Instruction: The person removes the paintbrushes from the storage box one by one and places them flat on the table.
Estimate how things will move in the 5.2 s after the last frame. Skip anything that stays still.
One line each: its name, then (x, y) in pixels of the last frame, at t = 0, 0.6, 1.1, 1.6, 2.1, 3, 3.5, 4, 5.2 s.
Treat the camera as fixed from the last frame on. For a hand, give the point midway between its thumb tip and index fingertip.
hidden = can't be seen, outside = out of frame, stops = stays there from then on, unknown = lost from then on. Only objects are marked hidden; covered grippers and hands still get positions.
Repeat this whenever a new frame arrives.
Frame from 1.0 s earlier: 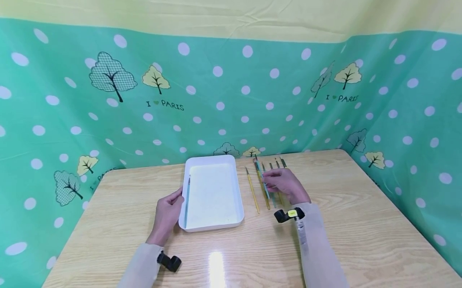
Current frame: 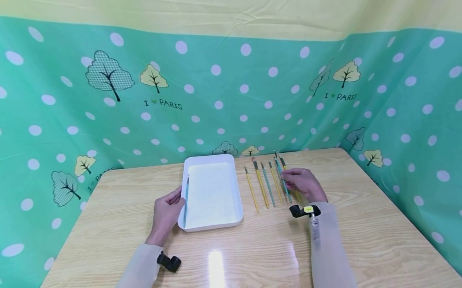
teal paintbrush with dark tip: (282, 176) (291, 177) (297, 178) (299, 177) (298, 177) (293, 174) (299, 173) stops
right hand: (281, 175) (292, 176) (298, 178) (301, 180) (299, 181) (293, 177) (277, 176) (260, 173) (216, 181)

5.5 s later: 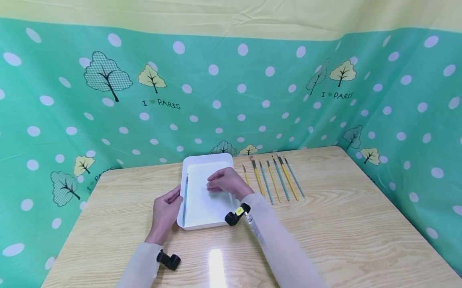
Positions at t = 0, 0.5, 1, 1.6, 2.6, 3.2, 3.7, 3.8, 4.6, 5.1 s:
thin teal paintbrush: (186, 200) (186, 200) (186, 200) (184, 200) (183, 196) (187, 193) (192, 191) (194, 191) (209, 188) (216, 186)
right hand: (204, 185) (191, 193) (183, 198) (182, 200) (179, 200) (182, 196) (188, 193) (190, 193) (205, 189) (213, 186)

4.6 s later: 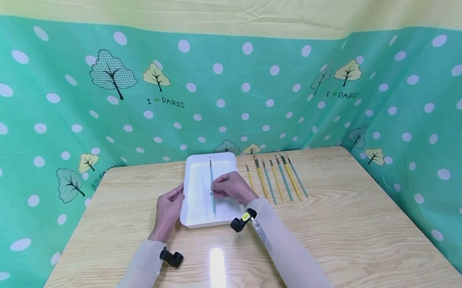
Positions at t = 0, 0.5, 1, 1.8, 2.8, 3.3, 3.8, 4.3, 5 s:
thin teal paintbrush: (212, 186) (220, 185) (229, 184) (247, 183) (274, 180) (288, 178) (301, 175) (304, 175) (307, 176)
right hand: (208, 187) (216, 184) (226, 181) (245, 180) (273, 179) (288, 176) (300, 175) (305, 174) (306, 175)

